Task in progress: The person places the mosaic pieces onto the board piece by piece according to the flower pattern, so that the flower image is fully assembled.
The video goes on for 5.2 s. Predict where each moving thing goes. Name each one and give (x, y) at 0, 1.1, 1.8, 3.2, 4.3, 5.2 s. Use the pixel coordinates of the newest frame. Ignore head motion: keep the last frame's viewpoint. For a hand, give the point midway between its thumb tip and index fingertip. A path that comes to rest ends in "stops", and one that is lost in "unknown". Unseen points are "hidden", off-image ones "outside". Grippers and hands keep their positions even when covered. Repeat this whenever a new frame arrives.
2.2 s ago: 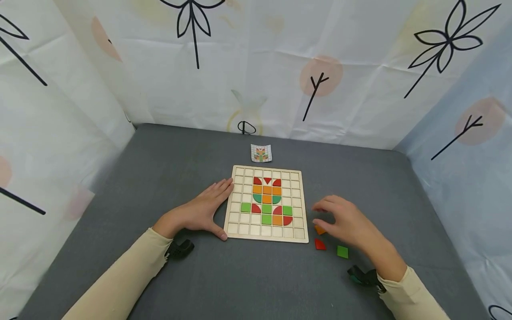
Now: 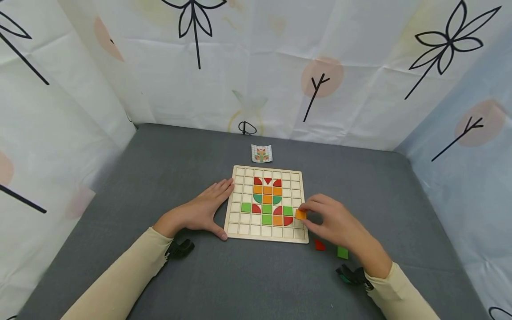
orange square tile: (301, 215) (268, 212) (258, 216) stops
right hand: (300, 219) (268, 216) (254, 220) (271, 218) (325, 226) (322, 249)

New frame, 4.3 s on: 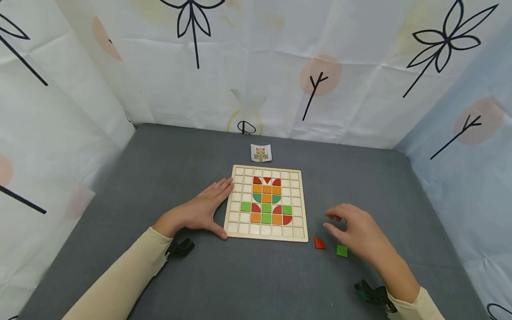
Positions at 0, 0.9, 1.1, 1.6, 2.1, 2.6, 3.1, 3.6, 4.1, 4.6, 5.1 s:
red quarter-circle tile: (319, 244) (318, 243) (318, 242) (315, 242) (316, 237) (316, 234) (315, 233) (294, 219) (270, 213) (251, 211) (245, 216)
right hand: (324, 224) (321, 247) (320, 247) (316, 248) (316, 243) (317, 239) (315, 237) (295, 226) (270, 218) (250, 216) (244, 221)

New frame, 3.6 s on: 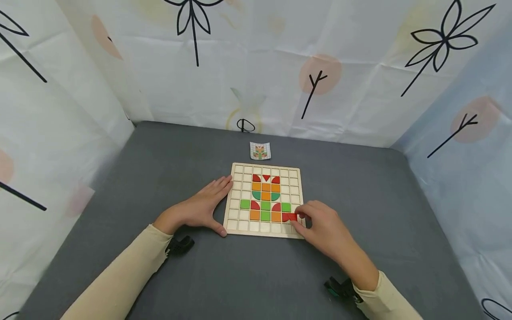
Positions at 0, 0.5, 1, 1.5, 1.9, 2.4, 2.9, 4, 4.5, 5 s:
red quarter-circle tile: (293, 217) (269, 210) (250, 209) (244, 213) stops
green square tile: (339, 247) (339, 247) (339, 247) (339, 247) (339, 247) (339, 247) (339, 247) (326, 237) (285, 227) (269, 224)
right hand: (294, 224) (269, 216) (250, 214) (244, 218) (244, 218) (260, 216) (322, 227) (324, 242) (282, 230) (266, 228)

